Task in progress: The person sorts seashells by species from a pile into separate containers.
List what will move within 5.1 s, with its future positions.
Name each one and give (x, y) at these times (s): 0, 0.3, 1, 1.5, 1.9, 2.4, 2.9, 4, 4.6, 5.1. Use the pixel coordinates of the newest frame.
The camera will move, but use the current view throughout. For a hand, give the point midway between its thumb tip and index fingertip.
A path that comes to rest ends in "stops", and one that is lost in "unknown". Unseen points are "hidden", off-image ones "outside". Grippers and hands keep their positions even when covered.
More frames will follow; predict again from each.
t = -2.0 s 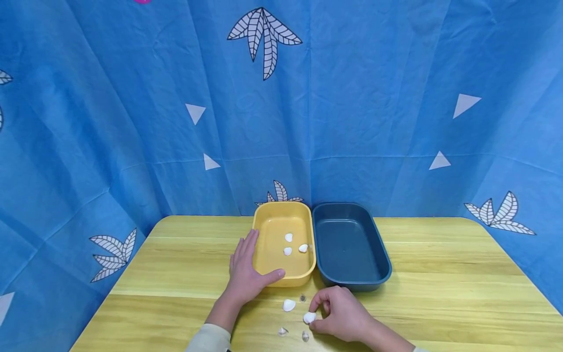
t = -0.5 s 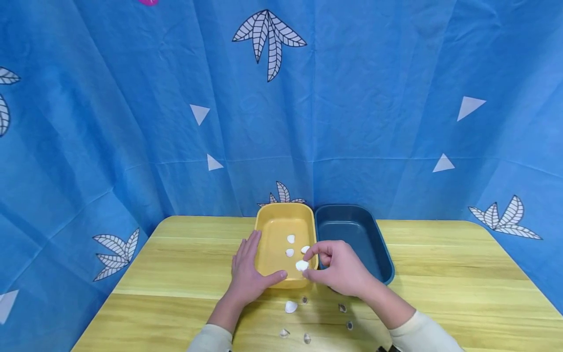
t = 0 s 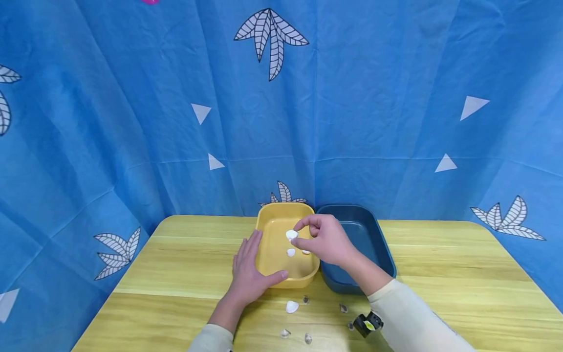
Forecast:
white clam shell: (291, 235) (287, 225) (284, 218) (281, 223) stops
right hand: (295, 236) (290, 226) (287, 220) (284, 224) (284, 225) (286, 227) (292, 244) (295, 301) (295, 308) (294, 309)

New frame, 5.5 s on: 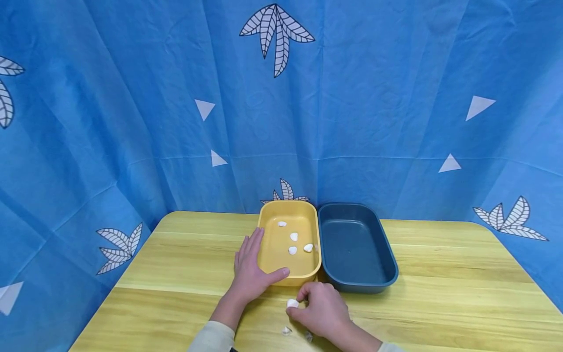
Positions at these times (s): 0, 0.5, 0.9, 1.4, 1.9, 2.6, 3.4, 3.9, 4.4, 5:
white clam shell: (293, 304) (293, 309) (296, 307) (298, 292) (295, 254) (285, 222) (281, 220) (277, 241) stops
right hand: (295, 306) (296, 310) (297, 307) (299, 292) (298, 255) (288, 225) (283, 221) (282, 222) (286, 221) (303, 241)

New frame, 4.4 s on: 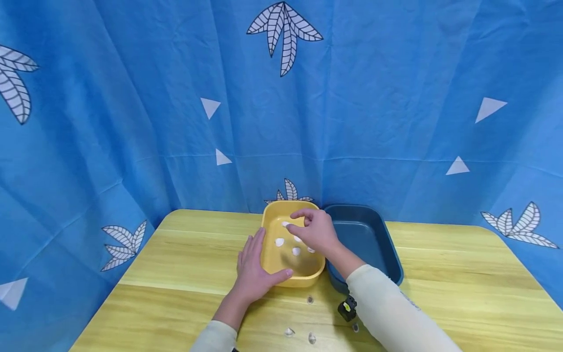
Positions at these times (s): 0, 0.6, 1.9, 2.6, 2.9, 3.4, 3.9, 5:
small brown conch shell: (348, 310) (348, 310) (348, 310) (348, 310) (346, 310) (345, 317) (347, 317) (351, 254)
right hand: (290, 222) (307, 243) (343, 303) (346, 309) (346, 309) (345, 316) (348, 315) (352, 255)

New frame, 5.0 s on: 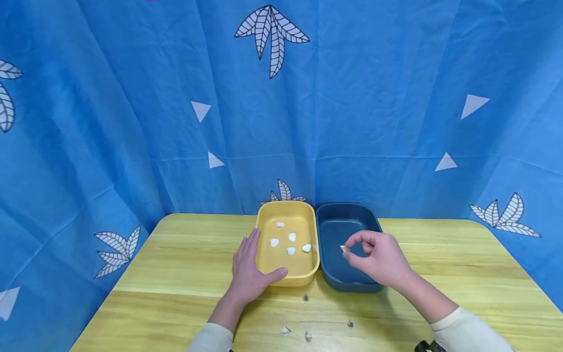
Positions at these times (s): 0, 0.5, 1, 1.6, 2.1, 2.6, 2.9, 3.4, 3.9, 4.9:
small brown conch shell: (344, 249) (339, 233) (336, 234) (331, 251) stops
right hand: (345, 251) (340, 234) (338, 234) (336, 234) (342, 239) (348, 267) (351, 285) (356, 313) (352, 322) (349, 323)

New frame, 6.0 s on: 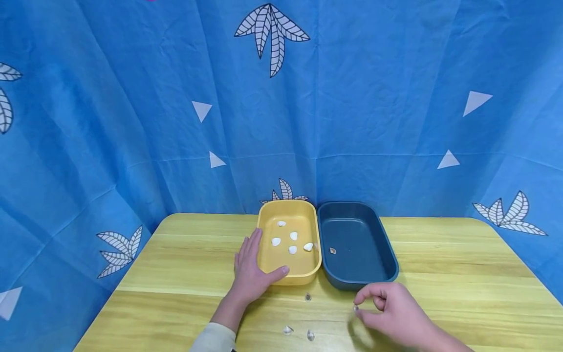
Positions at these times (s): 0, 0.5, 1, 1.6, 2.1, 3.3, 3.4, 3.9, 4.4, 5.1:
small gray conch shell: (356, 308) (357, 270) (351, 242) (339, 232) (337, 234) (335, 245) stops
right hand: (355, 307) (357, 271) (351, 243) (340, 231) (338, 233) (331, 255) (328, 262) (311, 294) (306, 300) (307, 307)

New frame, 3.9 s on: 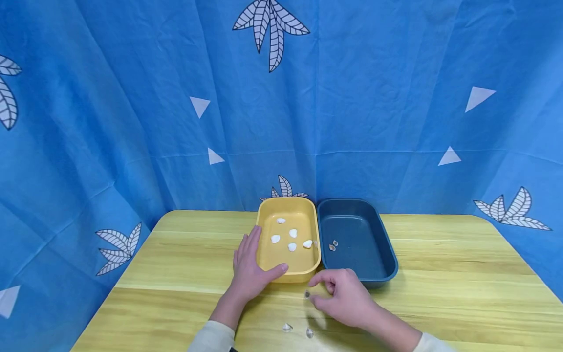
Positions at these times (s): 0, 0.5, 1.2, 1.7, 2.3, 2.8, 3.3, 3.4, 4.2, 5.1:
small dark conch shell: (307, 294) (307, 294) (308, 301) (310, 307) (309, 312) (312, 313) (326, 290) (328, 283) (342, 239) (344, 239)
right hand: (310, 291) (306, 297) (307, 304) (308, 307) (308, 312) (313, 313) (324, 290) (327, 283) (343, 239) (344, 237)

